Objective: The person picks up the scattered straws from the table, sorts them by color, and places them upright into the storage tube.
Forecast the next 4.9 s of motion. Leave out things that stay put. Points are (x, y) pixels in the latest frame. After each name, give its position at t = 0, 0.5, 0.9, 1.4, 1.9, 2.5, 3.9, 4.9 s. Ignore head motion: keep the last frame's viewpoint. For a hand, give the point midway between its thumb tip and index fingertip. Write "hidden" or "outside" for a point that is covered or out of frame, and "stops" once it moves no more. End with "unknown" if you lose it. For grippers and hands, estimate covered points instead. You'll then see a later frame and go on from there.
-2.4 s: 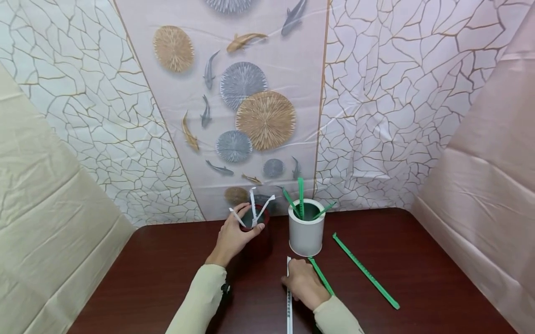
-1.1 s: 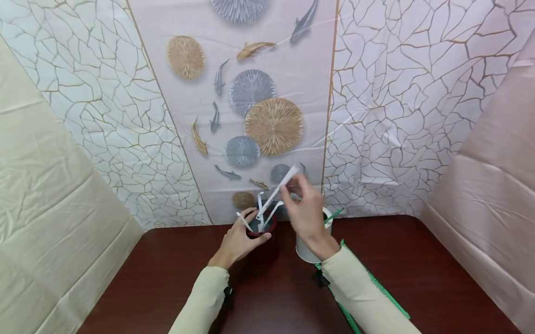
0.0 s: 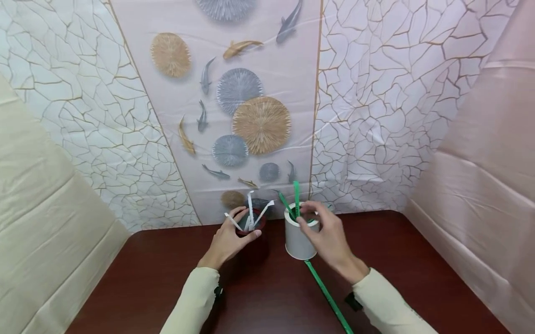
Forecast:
green wrapped straw: (361, 272) (361, 272) (361, 272) (361, 272) (361, 272) (361, 272) (347, 203) (289, 217)
dark red storage tube: (252, 239) (251, 240) (241, 238) stops
left hand: (260, 219) (260, 219) (252, 217) (268, 200) (300, 212) stops
right hand: (305, 211) (322, 215) (311, 215) (312, 213) (315, 209) (338, 219) (348, 200) (294, 218)

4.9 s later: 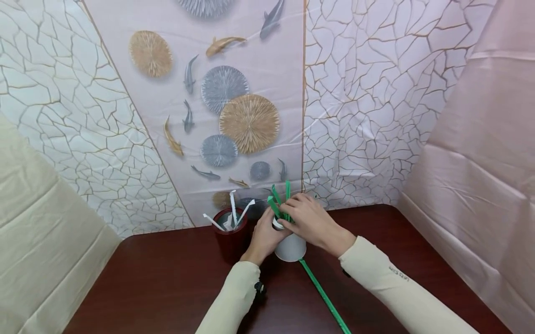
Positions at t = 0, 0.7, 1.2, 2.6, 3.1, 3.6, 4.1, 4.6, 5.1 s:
green wrapped straw: (325, 297) (325, 297) (325, 297) (325, 297) (327, 297) (328, 233) (299, 197) (300, 218) hidden
right hand: (285, 217) (278, 217) (305, 220) (329, 272) (328, 289) (328, 223) (304, 192) (300, 211) (305, 206)

